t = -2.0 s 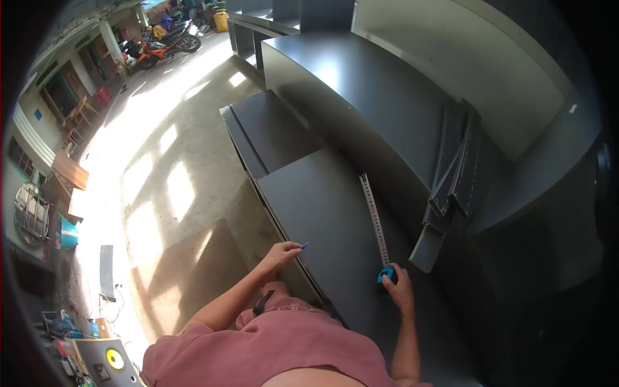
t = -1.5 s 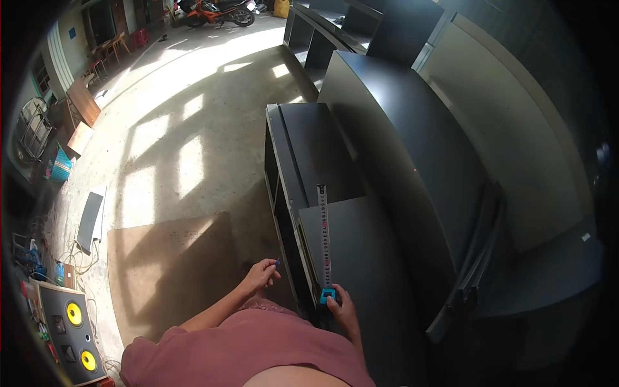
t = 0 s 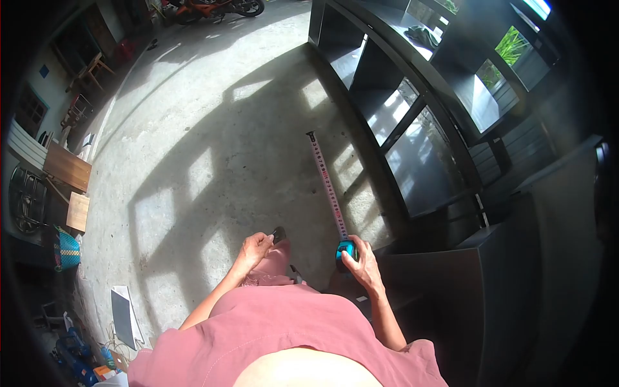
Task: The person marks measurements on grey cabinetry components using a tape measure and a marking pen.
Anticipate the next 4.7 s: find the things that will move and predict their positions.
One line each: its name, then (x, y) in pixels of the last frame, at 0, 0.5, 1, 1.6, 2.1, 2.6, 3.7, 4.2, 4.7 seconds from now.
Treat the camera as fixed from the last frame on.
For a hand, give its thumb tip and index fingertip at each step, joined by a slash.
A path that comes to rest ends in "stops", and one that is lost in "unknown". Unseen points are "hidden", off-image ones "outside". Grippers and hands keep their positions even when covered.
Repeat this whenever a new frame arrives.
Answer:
teal tape measure: (345, 253) (339, 99) outside outside outside outside outside outside outside
blue marking pen: hidden (295, 79) (297, 5) outside outside outside outside outside outside
left hand: (272, 235)/(270, 246) (294, 78)/(292, 87) (297, 5)/(298, 9) outside outside outside outside outside outside
right hand: (341, 256)/(349, 240) (336, 98)/(345, 95) (337, 2)/outside outside outside outside outside outside outside

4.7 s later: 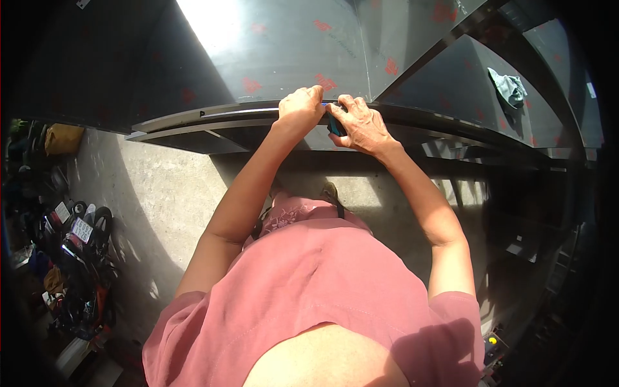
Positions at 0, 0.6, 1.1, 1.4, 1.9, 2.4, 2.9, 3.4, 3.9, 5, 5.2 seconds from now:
teal tape measure: (335, 126) (431, 180) (461, 140) (460, 134) (465, 143) (506, 151) (505, 146) (504, 146) (506, 156) (531, 155) (530, 156)
blue marking pen: (323, 104) (390, 162) (456, 122) (455, 116) (462, 124) (501, 128) (510, 140) (505, 132) (506, 141) (533, 163) (537, 149)
left hand: (319, 106)/(316, 100) (387, 165)/(386, 159) (455, 124)/(452, 117) (453, 114)/(449, 111) (459, 121)/(455, 118) (501, 129)/(498, 124) (512, 140)/(510, 135) (506, 133)/(500, 128) (506, 141)/(502, 138) (534, 165)/(532, 163) (538, 149)/(536, 146)
right hand: (335, 137)/(329, 107) (429, 190)/(430, 165) (459, 148)/(460, 127) (456, 139)/(458, 118) (463, 149)/(464, 128) (503, 159)/(505, 141) (505, 154)/(504, 136) (504, 154)/(503, 134) (506, 164)/(505, 146) (531, 161)/(531, 147) (529, 161)/(530, 147)

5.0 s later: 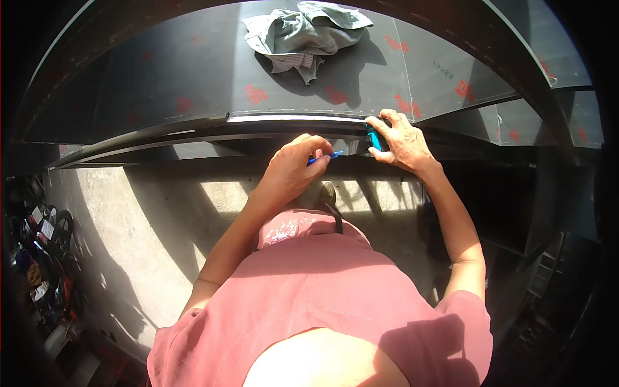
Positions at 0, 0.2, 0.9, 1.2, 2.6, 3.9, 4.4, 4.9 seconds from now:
teal tape measure: (375, 138) (378, 139) (375, 164) (424, 184) (465, 150) (508, 161) (504, 163) (463, 197)
blue marking pen: (327, 157) (359, 119) (372, 140) (418, 187) hidden (502, 161) (481, 178) (457, 196)
left hand: (326, 160)/(328, 156) (357, 120)/(356, 113) (368, 139)/(364, 134) (414, 191)/(414, 182) (461, 133)/(458, 129) (501, 162)/(499, 158) (502, 151)/(500, 147) (456, 197)/(450, 195)
right hand: (377, 151)/(371, 120) (376, 150)/(371, 121) (375, 177)/(369, 148) (419, 193)/(422, 169) (462, 156)/(465, 138) (506, 166)/(508, 151) (501, 168)/(503, 151) (462, 201)/(463, 184)

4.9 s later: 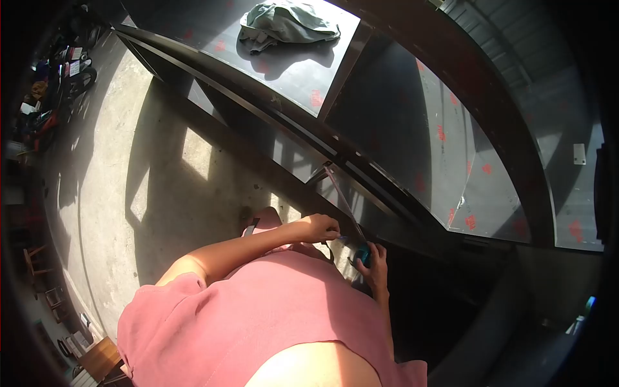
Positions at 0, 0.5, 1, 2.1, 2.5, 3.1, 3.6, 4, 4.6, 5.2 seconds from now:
teal tape measure: (362, 257) (307, 265) (319, 300) (558, 288) (558, 287) (558, 281) (574, 222) (503, 30) outside outside
blue marking pen: (341, 238) (280, 216) (252, 247) (505, 270) (566, 263) (572, 252) (582, 138) outside outside outside
left hand: (338, 236)/(335, 233) (273, 218)/(277, 214) (243, 253)/(251, 244) (500, 275)/(510, 268) (561, 264)/(566, 256) (568, 255)/(570, 247) (571, 149)/(589, 120) unknown
right hand: (358, 261)/(370, 243) (299, 270)/(317, 253) (313, 304)/(339, 291) (569, 303)/(576, 271) (568, 302)/(576, 269) (568, 299)/(576, 263) unknown

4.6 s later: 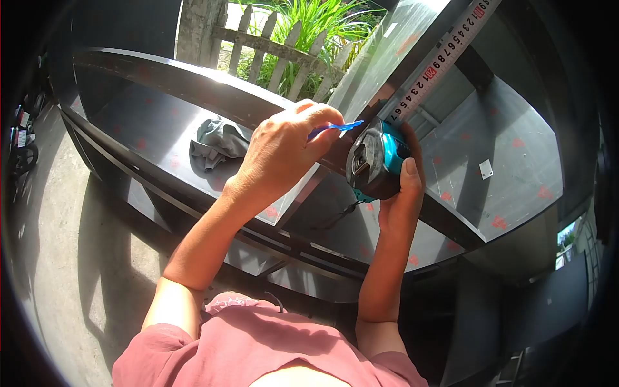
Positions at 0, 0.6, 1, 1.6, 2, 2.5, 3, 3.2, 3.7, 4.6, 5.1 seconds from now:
teal tape measure: (378, 162) (378, 158) (347, 159) (56, 116) (41, 83) (61, 48) (61, 52) (59, 51) (62, 65) stops
blue marking pen: (337, 128) (295, 106) (195, 202) (36, 203) hidden hidden (50, 57) (63, 42) (64, 49) (67, 45) (56, 69)
left hand: (334, 133)/(334, 121) (292, 112)/(296, 101) (195, 208)/(197, 196) (36, 206)/(36, 198) unknown
right hand: (407, 155)/(401, 123) (409, 153)/(401, 122) (394, 165)/(370, 114) (45, 105)/(75, 74) unknown

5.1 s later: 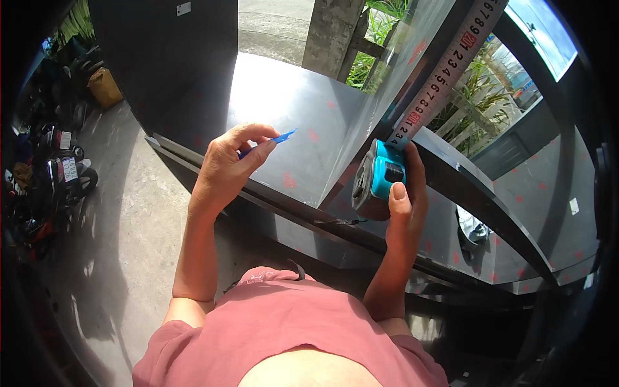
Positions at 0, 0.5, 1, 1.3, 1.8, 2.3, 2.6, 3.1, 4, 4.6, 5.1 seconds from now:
teal tape measure: (379, 178) (372, 193) (182, 150) (111, 84) (111, 91) (114, 94) (117, 118) (260, 351) outside (428, 370) (455, 380)
blue marking pen: (272, 141) (271, 175) (120, 168) (72, 148) (102, 79) (107, 87) (126, 175) (227, 253) (392, 383) (429, 364) (456, 375)
left hand: (270, 146)/(275, 135) (266, 185)/(267, 169) (117, 180)/(122, 165) (68, 156)/(74, 147) (101, 82)/(103, 80) (105, 90)/(108, 86) (131, 174)/(132, 178) (228, 260)/(229, 261) (396, 384)/outside (437, 367)/(423, 371) (459, 378)/(450, 382)
right hand: (398, 180)/(409, 140) (387, 201)/(392, 144) (178, 151)/(187, 113) (102, 81)/(116, 64) (107, 88)/(117, 71) (109, 95)/(120, 77) (112, 133)/(118, 102) (252, 357)/(274, 342) outside (433, 373)/(432, 365) (458, 379)/(457, 375)

